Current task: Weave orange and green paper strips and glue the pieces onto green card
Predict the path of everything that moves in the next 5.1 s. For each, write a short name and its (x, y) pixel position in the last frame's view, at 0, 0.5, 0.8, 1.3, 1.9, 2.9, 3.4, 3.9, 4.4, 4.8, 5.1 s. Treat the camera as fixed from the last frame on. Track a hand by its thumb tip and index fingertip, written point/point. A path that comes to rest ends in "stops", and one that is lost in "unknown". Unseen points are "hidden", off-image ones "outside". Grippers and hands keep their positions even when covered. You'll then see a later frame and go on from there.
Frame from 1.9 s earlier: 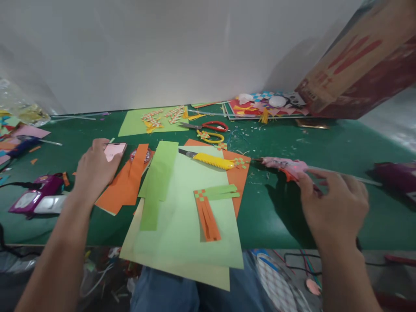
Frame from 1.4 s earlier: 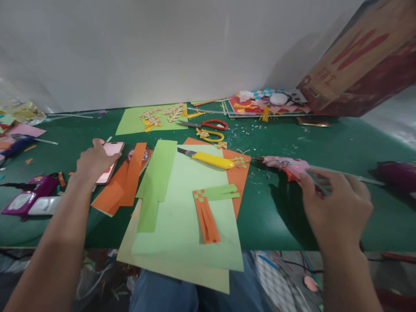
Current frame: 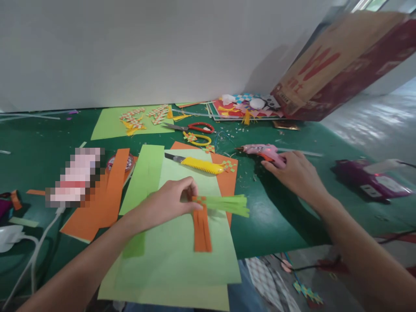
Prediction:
orange and green woven paper strips: (208, 211) (196, 169) (192, 170) (198, 177) (205, 189) (201, 186) (201, 189) (200, 188) (192, 176) (196, 180) (197, 183)
pink hot glue gun: (265, 153) (251, 142) stops
left hand: (202, 205)/(194, 200) (186, 168)/(182, 168) (185, 169)/(181, 169) (194, 175)/(185, 182) (193, 177)/(185, 190) (191, 181)/(185, 190) (193, 181)/(183, 190) (192, 178)/(181, 188) (189, 175)/(179, 183) (192, 177)/(178, 186) (193, 180)/(178, 189)
right hand: (263, 165)/(276, 164) (234, 131)/(240, 139) (200, 149)/(202, 163) (196, 163)/(204, 174) (191, 170)/(206, 180) (191, 177)/(191, 183) (199, 164)/(205, 171) (227, 138)/(230, 148) (198, 169)/(192, 170) (200, 165)/(200, 171) (191, 171)/(201, 180)

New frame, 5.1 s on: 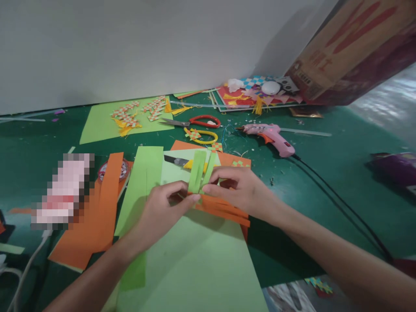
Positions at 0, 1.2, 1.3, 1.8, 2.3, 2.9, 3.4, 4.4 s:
orange and green woven paper strips: (203, 192) (190, 182) (190, 182) (185, 177) (198, 196) (152, 162) (158, 162) (182, 174)
left hand: (199, 194)/(181, 206) (196, 190)/(173, 204) (195, 191)/(173, 206) (186, 184)/(175, 197) (198, 207)/(192, 213) (162, 164)/(156, 180) (168, 167)/(159, 181) (185, 181)/(180, 187)
right hand: (197, 186)/(209, 194) (201, 185)/(206, 194) (201, 186)/(205, 194) (304, 111)/(302, 111) (191, 201)/(207, 203) outside (308, 142)/(312, 130) (236, 168)/(239, 167)

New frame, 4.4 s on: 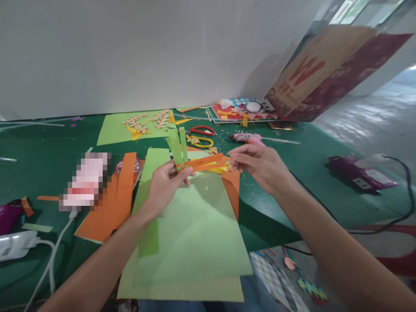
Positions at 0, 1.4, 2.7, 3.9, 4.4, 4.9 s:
orange and green woven paper strips: (190, 162) (192, 166) (163, 152) (182, 161) (168, 153) (175, 157)
left hand: (192, 167)/(188, 171) (200, 172)/(193, 179) (174, 157)/(168, 162) (195, 167)/(193, 174) (180, 156)/(173, 165) (184, 161)/(182, 174)
right hand: (228, 155)/(230, 157) (217, 170)/(225, 181) (192, 141)/(192, 145) (192, 150)/(196, 153) (244, 94)/(243, 97) (175, 161)/(185, 161)

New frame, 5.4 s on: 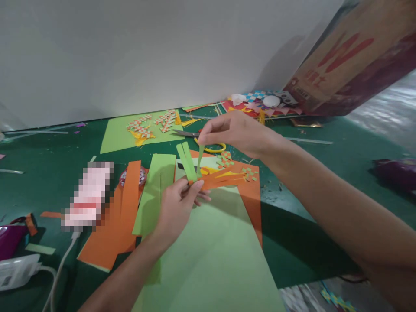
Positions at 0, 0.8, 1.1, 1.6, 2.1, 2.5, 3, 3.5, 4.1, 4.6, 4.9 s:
orange and green woven paper strips: (198, 173) (179, 163) (179, 163) (181, 167) (183, 167) (171, 158) (168, 159) (165, 160) (170, 159) stops
scissors with red and yellow handles: (202, 138) (202, 138) (201, 136) (208, 137) (258, 120) (242, 152) (227, 172) (229, 174) stops
left hand: (203, 180)/(200, 197) (188, 168)/(186, 179) (189, 167)/(187, 178) (189, 169)/(189, 178) (196, 173)/(190, 183) (184, 167)/(178, 177) (178, 164)/(170, 173) (175, 163)/(168, 171) (179, 163)/(170, 172) stops
right hand: (196, 141)/(203, 144) (208, 146)/(201, 139) (210, 145)/(204, 136) (212, 144)/(207, 130) (236, 127)/(239, 116) (226, 161)/(231, 142) (214, 180)/(214, 161) (216, 183)/(216, 167) stops

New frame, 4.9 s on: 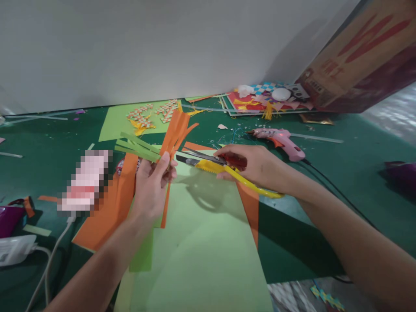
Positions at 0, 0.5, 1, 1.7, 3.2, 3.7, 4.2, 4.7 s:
orange and green woven paper strips: (164, 149) (168, 150) (165, 149) (169, 150) (170, 156) (182, 160) stops
scissors with red and yellow handles: (228, 166) (228, 167) (229, 167) (228, 169) (230, 171) (233, 173) (233, 173) (234, 177)
left hand: (172, 151)/(167, 159) (175, 154)/(165, 166) (174, 154)/(163, 168) (174, 159)/(173, 165) (181, 156)/(169, 159) (195, 159)/(197, 188) (193, 164)/(195, 185) (197, 165)/(197, 188)
right hand: (214, 175)/(215, 160) (214, 176)/(215, 161) (214, 174)/(215, 159) (215, 178)/(213, 164) (215, 181)/(213, 167) (214, 183)/(214, 173) (215, 186)/(211, 172) (214, 190)/(213, 175)

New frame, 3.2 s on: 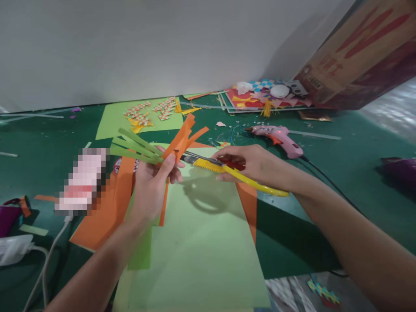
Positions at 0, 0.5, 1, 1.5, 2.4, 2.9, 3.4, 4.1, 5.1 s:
orange and green woven paper strips: (167, 153) (179, 157) (179, 157) (180, 159) (179, 157) (178, 157) (179, 153) (178, 150) (174, 152)
scissors with red and yellow handles: (228, 168) (231, 170) (230, 171) (231, 174) (233, 176) (233, 177) (232, 177) (230, 177) (228, 176)
left hand: (178, 153)/(166, 157) (192, 156)/(195, 186) (190, 161)/(193, 183) (194, 163)/(195, 186) (189, 163)/(183, 188) (186, 161)/(179, 186) (187, 162)/(175, 192) (183, 161)/(171, 187) (184, 159)/(183, 174)
right hand: (213, 178)/(211, 165) (212, 181)/(212, 171) (212, 184)/(209, 170) (211, 188)/(211, 173) (216, 190)/(215, 182) (215, 190)/(224, 186) (214, 191)/(219, 184) (213, 189)/(218, 186) (211, 190)/(218, 186)

